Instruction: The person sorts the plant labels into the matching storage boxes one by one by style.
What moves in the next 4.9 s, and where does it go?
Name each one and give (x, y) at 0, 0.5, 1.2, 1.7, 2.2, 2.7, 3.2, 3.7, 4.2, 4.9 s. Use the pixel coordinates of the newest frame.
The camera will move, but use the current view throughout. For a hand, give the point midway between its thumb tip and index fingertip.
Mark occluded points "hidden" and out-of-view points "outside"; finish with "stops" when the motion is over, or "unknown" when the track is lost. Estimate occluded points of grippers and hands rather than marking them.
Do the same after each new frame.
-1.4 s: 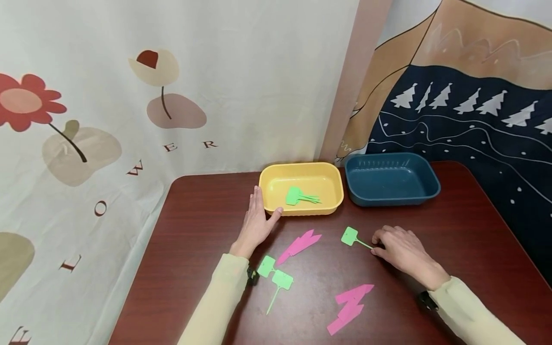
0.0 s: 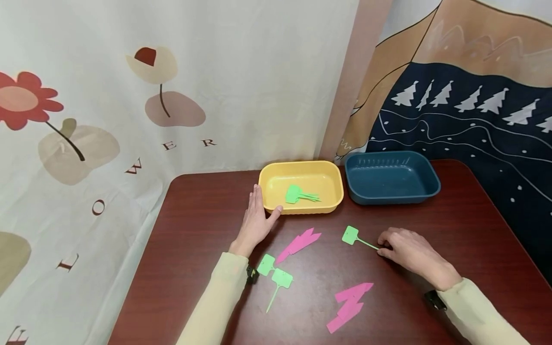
green T-shaped plant label: (353, 236) (352, 236) (352, 237) (326, 208) (301, 192) (292, 193) (293, 195) (293, 196) (293, 196) hidden
right hand: (373, 250) (377, 250) (376, 247) (348, 217) (324, 199) (312, 196) (309, 196) (312, 195) (319, 222) (295, 253)

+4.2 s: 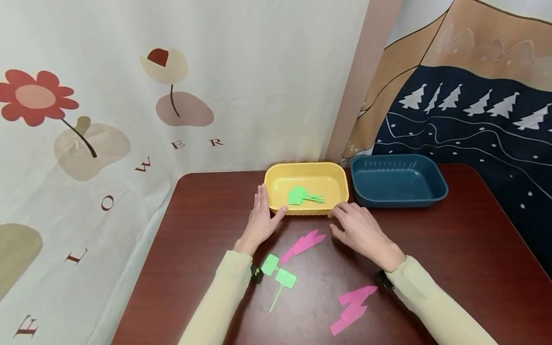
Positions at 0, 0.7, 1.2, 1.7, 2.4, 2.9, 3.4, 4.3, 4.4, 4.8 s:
green T-shaped plant label: (285, 280) (285, 280) (280, 285) (290, 272) (326, 251) (332, 251) (339, 250) stops
left hand: (267, 196) (244, 203) (233, 217) (233, 222) (245, 221) stops
right hand: (323, 223) (299, 254) (271, 291) (286, 299) (321, 267) (337, 271) (355, 263) (353, 260) (346, 256) (334, 254)

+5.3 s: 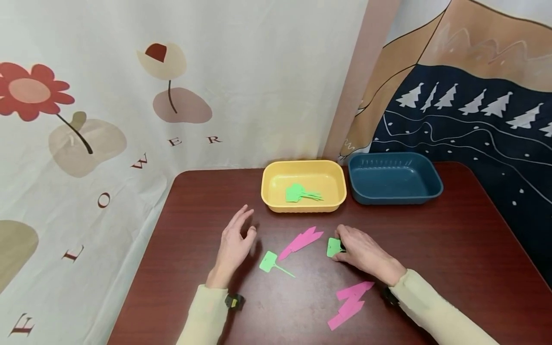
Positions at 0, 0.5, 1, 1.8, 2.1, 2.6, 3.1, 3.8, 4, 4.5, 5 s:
green T-shaped plant label: (335, 247) (333, 250) (331, 238) (302, 189) (294, 192) (293, 194) (293, 195) (293, 195) hidden hidden hidden
left hand: (245, 219) (259, 209) (263, 209) (263, 210) (263, 210) (263, 211) (263, 211) (262, 209) (260, 208) (247, 215) (244, 220)
right hand: (328, 250) (328, 249) (327, 234) (297, 184) (290, 183) (293, 185) (292, 194) (281, 238) (281, 245) (283, 276) (286, 267)

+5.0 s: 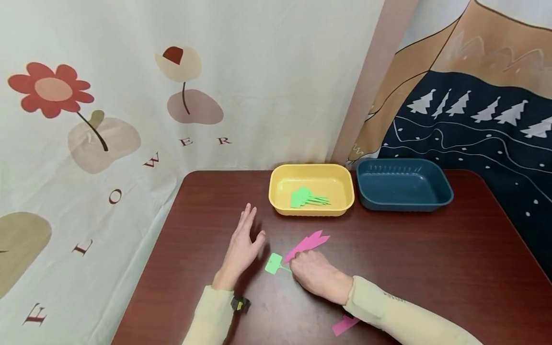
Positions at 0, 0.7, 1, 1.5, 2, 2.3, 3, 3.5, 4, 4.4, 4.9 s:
green T-shaped plant label: (275, 265) (275, 269) (278, 268) (278, 268) (278, 271) (287, 277) (294, 278) stops
right hand: (292, 269) (294, 272) (298, 270) (296, 269) (292, 267) (303, 268) (287, 278) stops

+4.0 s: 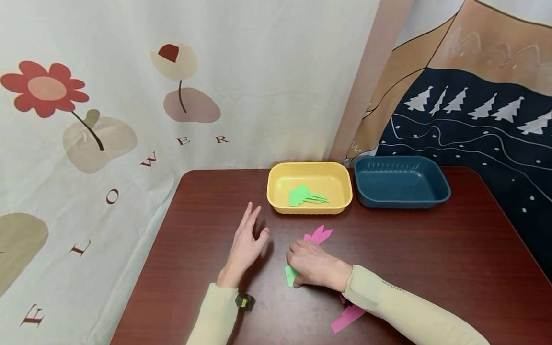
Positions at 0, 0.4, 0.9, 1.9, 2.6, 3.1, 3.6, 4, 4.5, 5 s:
right hand: (287, 276) (288, 276) (288, 276) (290, 278) (291, 273) (290, 274) (312, 263) (312, 262) (315, 264) (319, 260)

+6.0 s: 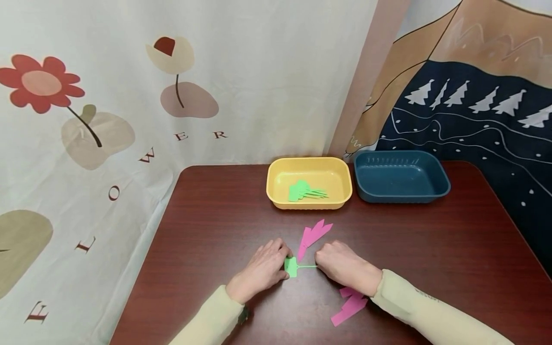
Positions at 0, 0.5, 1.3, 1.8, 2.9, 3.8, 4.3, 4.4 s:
green T-shaped plant label: (293, 266) (293, 267) (293, 266) (298, 266) (333, 259) stops
left hand: (283, 269) (282, 269) (283, 268) (287, 268) (292, 240) (263, 232) stops

